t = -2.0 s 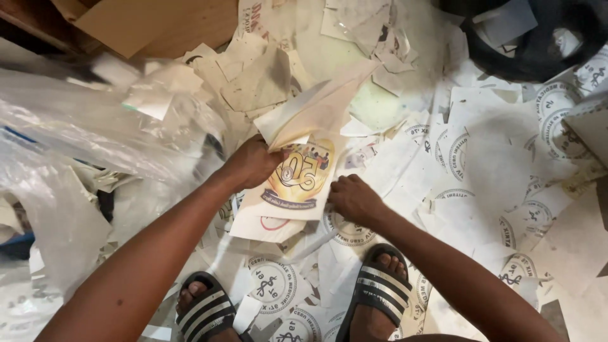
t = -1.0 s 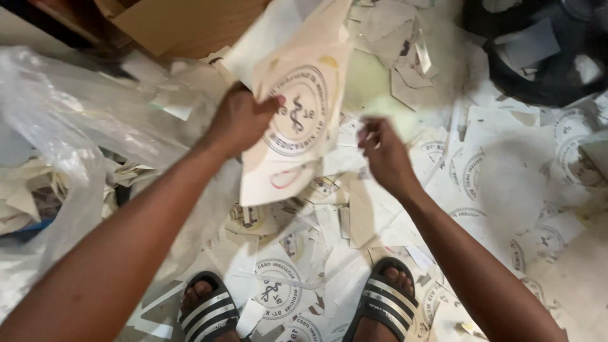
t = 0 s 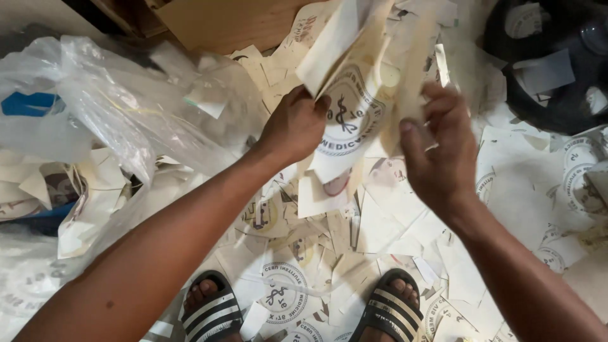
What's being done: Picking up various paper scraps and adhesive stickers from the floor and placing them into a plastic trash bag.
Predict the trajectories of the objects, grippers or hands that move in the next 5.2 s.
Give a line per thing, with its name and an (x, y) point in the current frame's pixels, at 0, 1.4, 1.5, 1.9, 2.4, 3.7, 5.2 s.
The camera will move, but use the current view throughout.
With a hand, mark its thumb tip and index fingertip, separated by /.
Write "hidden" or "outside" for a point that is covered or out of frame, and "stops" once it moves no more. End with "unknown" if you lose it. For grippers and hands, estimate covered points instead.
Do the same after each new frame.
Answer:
bunch of printed paper scraps: (344, 109) (308, 81) (308, 82) (322, 64) (306, 64) (336, 69) (344, 84)
paper with round black seal: (344, 114) (300, 131) (300, 129) hidden hidden hidden hidden
left hand: (326, 99)/(318, 105) (293, 86)/(286, 104) (294, 85)/(288, 105) (316, 76)/(319, 105) (296, 66)/(285, 87) (321, 80)/(312, 117) (329, 118)/(328, 111)
right hand: (408, 125)/(428, 110) (367, 156)/(366, 156) (392, 133)/(389, 128) (348, 106)/(340, 90) (370, 117)/(381, 122) (336, 138)/(342, 118) (364, 138)/(376, 136)

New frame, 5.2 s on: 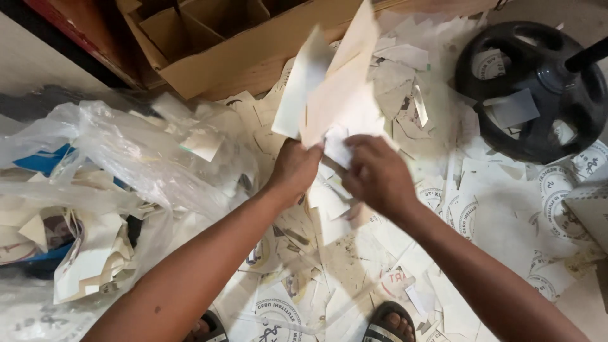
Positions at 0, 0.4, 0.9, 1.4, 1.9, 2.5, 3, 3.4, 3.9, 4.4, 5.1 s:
bunch of printed paper scraps: (333, 119) (325, 116) (332, 121) (316, 185) (349, 159) (334, 82) (316, 49) (338, 76) (333, 84) (323, 66) (326, 65)
left hand: (320, 149)/(319, 143) (310, 129)/(309, 126) (300, 128)/(312, 110) (297, 140)/(292, 148) (302, 150)/(339, 133) (320, 87)/(334, 68) (320, 49)/(306, 37) (327, 92)/(341, 77) (360, 108)/(323, 40) (342, 68)/(321, 49) (348, 87)/(333, 36)
right hand: (352, 168)/(363, 166) (346, 147)/(351, 113) (370, 115)/(358, 103) (370, 162)/(355, 154) (362, 152)/(367, 140) (356, 96)/(352, 49) (314, 102)/(345, 10) (338, 107)/(336, 75) (340, 110)/(352, 86) (298, 136)/(355, 24) (298, 142)/(307, 126)

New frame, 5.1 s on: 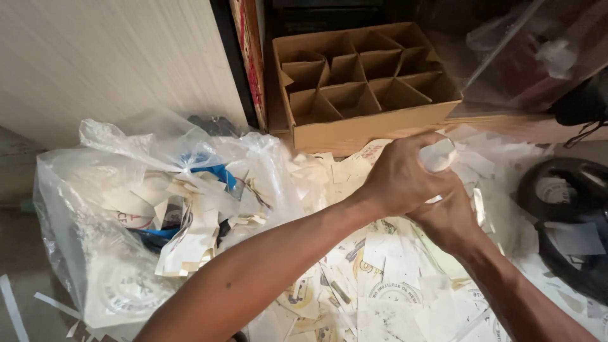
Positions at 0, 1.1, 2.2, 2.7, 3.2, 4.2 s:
bunch of printed paper scraps: (437, 160) (177, 233) hidden hidden hidden hidden
clear plastic trash bag: (166, 214) (166, 214) (171, 230) (191, 228) (182, 184) (186, 233)
left hand: (458, 179)/(446, 144) (172, 249)/(169, 233) (213, 207)/(206, 171) (102, 294)/(121, 242) outside (54, 128)/(54, 130)
right hand: (397, 205)/(403, 196) (224, 247)/(215, 217) (279, 192)/(265, 189) (309, 203)/(302, 198) unknown

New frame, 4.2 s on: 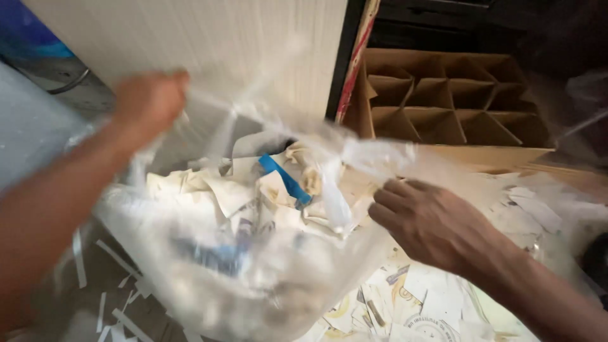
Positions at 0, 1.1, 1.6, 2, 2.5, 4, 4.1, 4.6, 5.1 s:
clear plastic trash bag: (252, 214) (245, 200) (315, 201) stops
bunch of white and cream sheets: hidden hidden hidden (367, 264) (426, 223) (397, 191) (398, 192) (430, 207) (465, 190)
white paper with faint red mark: hidden hidden (431, 226) (431, 226) hidden (559, 205) (558, 216) (523, 200) (490, 189)
left hand: (181, 92)/(179, 92) (343, 201)/(342, 201) (403, 247)/(400, 242) (393, 248)/(394, 233) (412, 222)/(418, 216) (388, 189)/(389, 178) (389, 188)/(390, 177) (420, 195)/(414, 196) (460, 208)/(447, 205)
right hand: (385, 223)/(379, 215) (367, 208)/(358, 189) (386, 276)/(392, 255) (382, 275)/(381, 259) (448, 238)/(449, 221) outside outside (563, 221)/(572, 216) (443, 228)/(460, 214)

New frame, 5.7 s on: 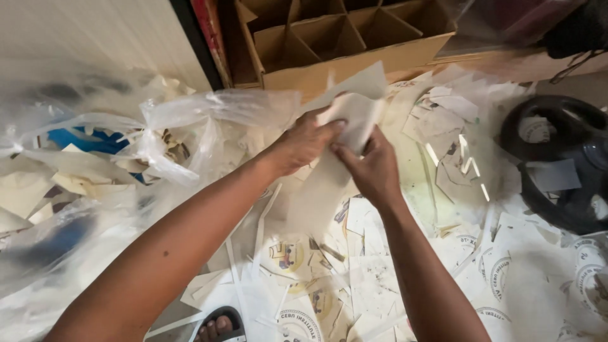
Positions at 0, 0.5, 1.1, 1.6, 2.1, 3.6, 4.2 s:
bunch of white and cream sheets: (344, 128) (361, 103) (318, 92) (320, 86) (293, 77) (307, 92) (304, 97)
white scrap with partial seal: (369, 226) (369, 226) (364, 224) (400, 153) (339, 103) (331, 115) (323, 110)
large translucent sheet: (427, 166) (427, 166) (427, 166) (427, 166) (427, 166) (470, 113) (500, 98)
left hand: (344, 121)/(343, 115) (351, 130)/(345, 88) (313, 119)/(305, 95) (316, 121)/(313, 112) (312, 105)/(316, 104) (304, 114)/(298, 123) (301, 109)/(295, 109)
right hand: (331, 150)/(347, 124) (353, 119)/(351, 113) (365, 227)/(364, 198) (405, 152)/(412, 151) (304, 147)/(311, 128) (455, 122)/(454, 124) (570, 68)/(583, 63)

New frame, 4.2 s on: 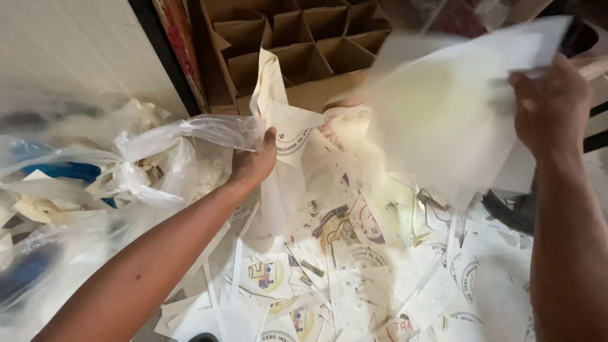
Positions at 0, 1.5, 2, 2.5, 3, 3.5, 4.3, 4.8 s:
bunch of white and cream sheets: (277, 119) (303, 103) hidden hidden hidden hidden hidden hidden
large translucent sheet: (456, 109) (340, 153) (389, 134) (369, 113) (396, 119) (415, 127) (396, 112) (374, 122)
left hand: (275, 130)/(269, 131) (323, 138)/(326, 133) (340, 139)/(322, 116) (365, 148)/(358, 134) (322, 144)/(317, 121) (318, 162)/(357, 123) (350, 152)/(298, 103) (342, 150)/(332, 129)
right hand: (511, 81)/(521, 75) (340, 171)/(373, 124) (389, 145)/(392, 140) (427, 140)/(419, 132) (398, 144)/(411, 128) (383, 148)/(388, 131) (413, 149)/(396, 134) (377, 156)/(387, 137)

